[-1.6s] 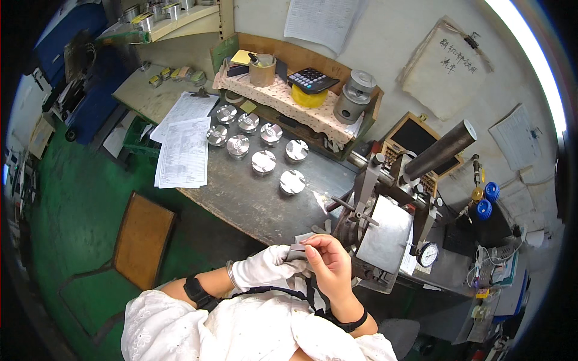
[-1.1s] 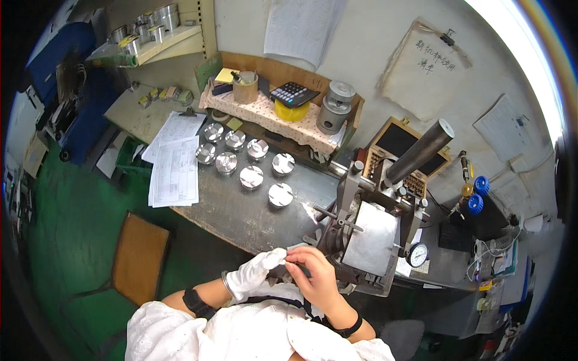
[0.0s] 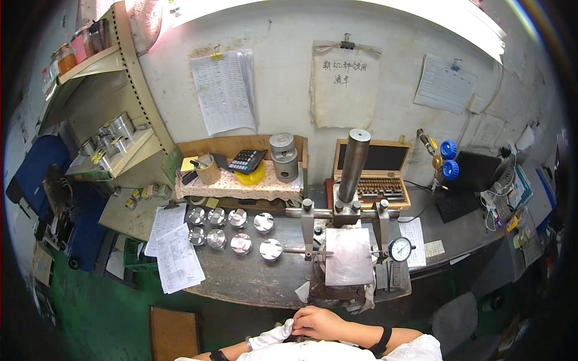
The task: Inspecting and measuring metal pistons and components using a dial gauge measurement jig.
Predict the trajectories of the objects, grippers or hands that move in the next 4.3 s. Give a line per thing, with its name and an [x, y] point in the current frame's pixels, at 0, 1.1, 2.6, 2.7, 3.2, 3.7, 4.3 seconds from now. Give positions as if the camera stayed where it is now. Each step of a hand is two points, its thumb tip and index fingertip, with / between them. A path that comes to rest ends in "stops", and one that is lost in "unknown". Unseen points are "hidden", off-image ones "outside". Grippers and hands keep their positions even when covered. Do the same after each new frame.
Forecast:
right hand: [294, 335]/[296, 330] [304, 345]/[300, 348] [302, 348]/[294, 346] [303, 347]/[293, 345] [301, 345]/[292, 344] [303, 346]/[294, 346] [302, 347]/[296, 347]

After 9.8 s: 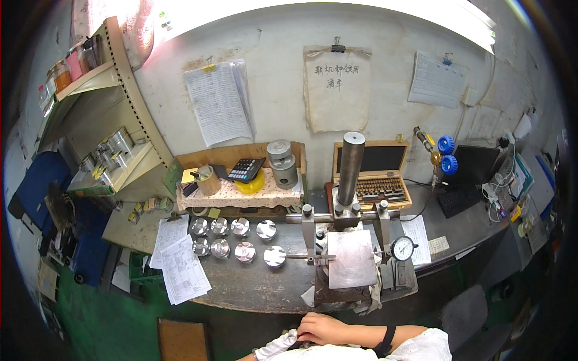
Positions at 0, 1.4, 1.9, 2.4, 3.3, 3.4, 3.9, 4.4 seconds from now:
steel gauge block stack: hidden hidden hidden hidden [358, 292] [363, 275] [344, 257] [350, 255]
right hand: [299, 341]/[300, 334] [300, 342]/[300, 335] [300, 344]/[300, 337] [296, 341]/[291, 330] [353, 299]/[357, 288] [363, 283]/[368, 274] [347, 261]/[353, 256] [355, 259]/[363, 239]

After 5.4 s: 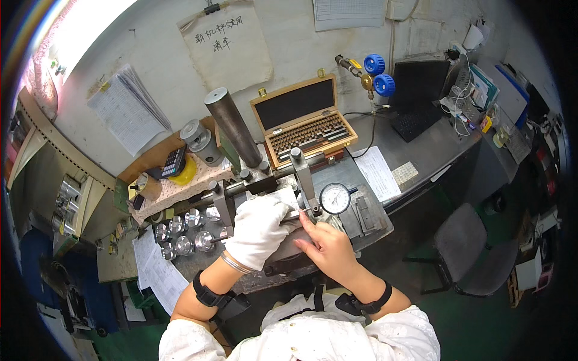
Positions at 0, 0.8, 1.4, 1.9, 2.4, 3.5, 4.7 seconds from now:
steel gauge block stack: [289, 216] [289, 216] [280, 223] stops
left hand: [294, 223]/[287, 214] [296, 222]/[294, 210] [298, 250]/[293, 229] [310, 205]/[329, 217] [306, 201]/[322, 216] [308, 202]/[322, 207] [311, 201]/[325, 210]
right hand: [297, 245]/[300, 212] [296, 246]/[298, 212] [321, 232]/[322, 207] [298, 159]/[314, 149] [289, 161]/[307, 150] [296, 141]/[288, 151] [299, 151]/[291, 155]

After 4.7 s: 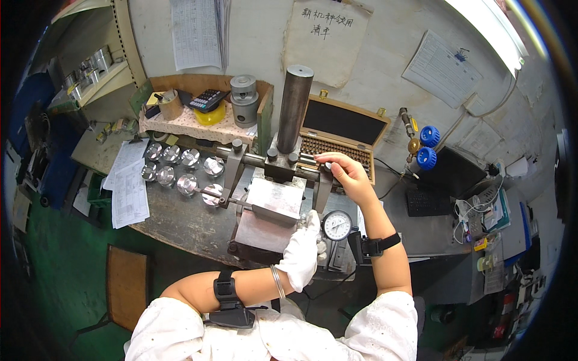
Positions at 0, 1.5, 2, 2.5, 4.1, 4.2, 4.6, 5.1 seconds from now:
left hand: [312, 213]/[318, 229] [326, 273]/[312, 273] [263, 219]/[267, 195] [263, 219]/[266, 202] [257, 220]/[263, 202] [254, 217]/[262, 201] [253, 213]/[264, 198] [247, 211]/[260, 198]
right hand: [330, 165]/[320, 163] [328, 170]/[347, 170] [304, 247]/[319, 221] [283, 246]/[308, 219] [273, 242]/[303, 218] [274, 241]/[303, 218] [274, 239]/[299, 215] [274, 240]/[298, 214]

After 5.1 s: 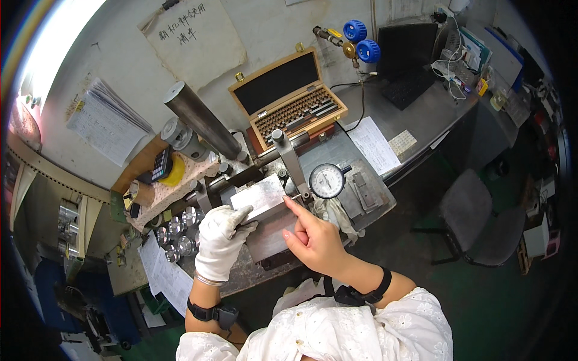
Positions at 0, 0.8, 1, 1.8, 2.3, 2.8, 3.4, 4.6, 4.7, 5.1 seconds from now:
small flat dark metal tool: [363, 190] [363, 190] [363, 190] [367, 191] [369, 192] [368, 186] [373, 175] [266, 173] stops
left hand: [251, 228]/[248, 211] [246, 232]/[246, 213] [245, 232]/[245, 214] [257, 225]/[251, 209] [262, 224]/[253, 208] [247, 223]/[240, 211] [329, 243]/[318, 213] [330, 203]/[335, 200] [331, 203]/[337, 202] [329, 205]/[335, 204]
right hand: [287, 236]/[289, 198] [286, 242]/[286, 202] [285, 242]/[286, 203] [339, 206]/[340, 199] [364, 194]/[374, 181] [367, 194]/[378, 179] [382, 171]/[392, 172] [269, 164]/[275, 154] [270, 165]/[273, 156] [275, 158]/[271, 158]

